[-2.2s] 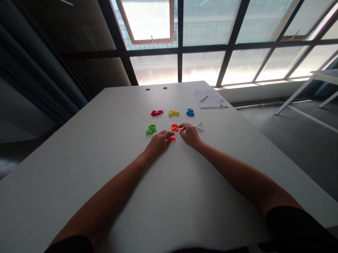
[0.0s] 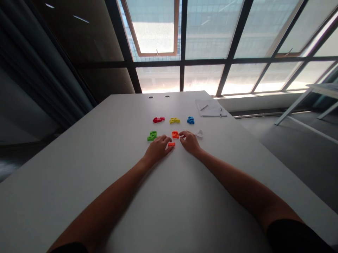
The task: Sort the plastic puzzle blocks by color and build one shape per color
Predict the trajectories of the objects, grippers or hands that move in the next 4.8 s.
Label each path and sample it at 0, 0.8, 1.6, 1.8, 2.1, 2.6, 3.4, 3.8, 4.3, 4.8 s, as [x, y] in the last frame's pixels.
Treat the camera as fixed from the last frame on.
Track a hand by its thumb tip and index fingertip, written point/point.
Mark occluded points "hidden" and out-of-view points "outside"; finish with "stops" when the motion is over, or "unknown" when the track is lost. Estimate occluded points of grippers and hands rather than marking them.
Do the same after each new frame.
orange puzzle block: [172, 145] [173, 138] stops
left hand: [172, 146]/[171, 143] [172, 138]/[172, 137] [174, 139]/[178, 133] [175, 139]/[177, 134] [176, 140]/[178, 133] [176, 140]/[178, 133] [176, 141]/[179, 131] [169, 154]/[173, 142] [161, 198]/[165, 166] [161, 198]/[165, 167]
right hand: [182, 138]/[178, 136] [182, 139]/[178, 135] [182, 139]/[178, 135] [182, 140]/[178, 136] [181, 139]/[178, 136] [181, 139]/[178, 135] [181, 139]/[178, 134] [183, 148]/[181, 142] [180, 192]/[172, 169] [179, 194]/[172, 168]

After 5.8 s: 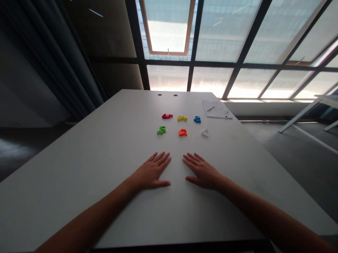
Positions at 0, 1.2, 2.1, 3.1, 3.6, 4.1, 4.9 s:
red puzzle block cluster: [167, 116] [167, 116] hidden [169, 127] [169, 129] [168, 126] [151, 125]
blue puzzle block cluster: [198, 119] [198, 119] [198, 119] [198, 119] [180, 125] hidden hidden
green puzzle block cluster: [162, 130] [162, 130] [162, 130] [162, 130] [162, 130] [162, 130] [147, 129]
white puzzle block cluster: [205, 133] [205, 133] [205, 133] [205, 133] [184, 132] hidden hidden
yellow puzzle block cluster: [182, 118] [182, 118] [182, 118] [175, 123] [173, 122] [170, 121] [163, 119]
left hand: [169, 185]/[172, 158] [157, 145]/[161, 147] [174, 115]/[173, 115] [175, 115]/[176, 118] [183, 120]/[182, 119] [196, 134]/[189, 123] [173, 131]/[172, 125]
right hand: [186, 179]/[181, 159] [188, 176]/[182, 164] [198, 126]/[204, 119] [198, 125]/[198, 122] [187, 122]/[186, 119] [204, 125]/[201, 126] [201, 129]/[199, 128]

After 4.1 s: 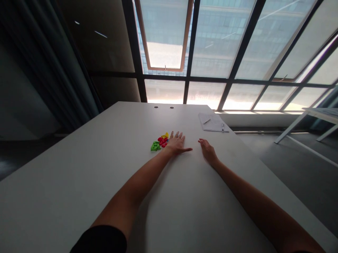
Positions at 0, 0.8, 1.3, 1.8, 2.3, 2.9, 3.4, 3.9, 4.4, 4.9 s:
red puzzle block cluster: [163, 141] [145, 141] [131, 142] stops
green puzzle block cluster: [155, 146] [140, 145] [128, 147] [128, 147] [128, 151] stops
yellow puzzle block cluster: [166, 136] [157, 134] [153, 133] [148, 134] [141, 135] stops
left hand: [193, 149]/[186, 137] [168, 147]/[168, 139] [153, 141]/[152, 137] [158, 137]/[153, 135] [169, 166]/[168, 153] [169, 184]/[174, 166] [170, 188]/[172, 164] [170, 189]/[172, 166] [170, 187]/[172, 165] [169, 185]/[171, 165]
right hand: [201, 140]/[198, 140] [198, 144]/[196, 143] [197, 145]/[195, 145] [196, 145]/[194, 145] [191, 152]/[189, 150] [182, 181]/[179, 162] stops

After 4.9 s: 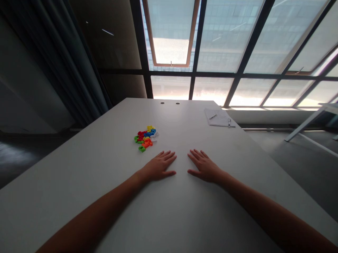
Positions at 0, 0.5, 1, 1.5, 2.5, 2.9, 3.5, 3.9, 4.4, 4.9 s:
orange puzzle block cluster: [147, 143] [148, 145] [149, 147] [177, 177] [176, 179] stops
red puzzle block cluster: [141, 135] [140, 133] hidden hidden [178, 163] stops
blue puzzle block cluster: [150, 133] [153, 134] [156, 134] [191, 161] [190, 165] stops
green puzzle block cluster: [138, 142] [136, 138] [142, 149] [151, 160] [171, 174] [168, 169] stops
white puzzle block cluster: [155, 136] [156, 136] [171, 152] [189, 172] [192, 174] stops
yellow puzzle block cluster: [150, 129] [150, 128] [156, 130] [190, 152] [181, 170] stops
left hand: [176, 174]/[178, 156] [159, 141]/[156, 131] [161, 138]/[159, 129] [196, 170]/[198, 155] [183, 157]/[183, 151] [166, 152]/[168, 150] [167, 154]/[170, 154] stops
right hand: [187, 172]/[187, 155] [187, 172]/[187, 155] [187, 172]/[186, 155] [198, 151]/[194, 147] [198, 151]/[194, 151] [199, 151]/[196, 153] [199, 152]/[192, 147] [199, 152]/[193, 151] [198, 152]/[197, 152] [198, 154]/[195, 155]

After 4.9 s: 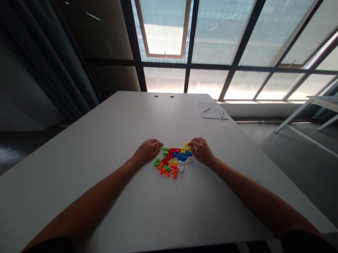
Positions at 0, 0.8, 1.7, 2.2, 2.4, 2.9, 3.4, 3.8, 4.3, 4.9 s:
yellow ring-shaped puzzle block: [187, 145] [184, 123] [184, 118] stops
small yellow puzzle block: [189, 150] [189, 150] [189, 150] [188, 151] [188, 149] [188, 144] [188, 127] [186, 121] stops
right hand: [191, 146]/[188, 147] [183, 128]/[182, 124] [193, 141]/[190, 143] [192, 148]/[192, 152] [192, 147]/[190, 150] [191, 143]/[190, 143] [190, 127]/[188, 127] [188, 120]/[187, 121] [189, 128]/[189, 122] [185, 147]/[182, 149]

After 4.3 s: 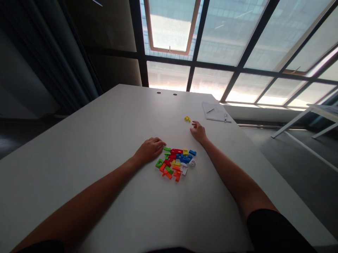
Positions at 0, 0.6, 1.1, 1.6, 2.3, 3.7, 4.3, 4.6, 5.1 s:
short yellow puzzle block: [185, 152] [186, 148] [187, 128] [187, 122] stops
right hand: [192, 128]/[192, 122] [188, 148]/[185, 150] [190, 133]/[185, 128] [183, 127]/[184, 120] [186, 130]/[187, 124] [188, 124]/[191, 117] [186, 125]/[187, 119] [186, 125]/[188, 117] [187, 123]/[190, 116]

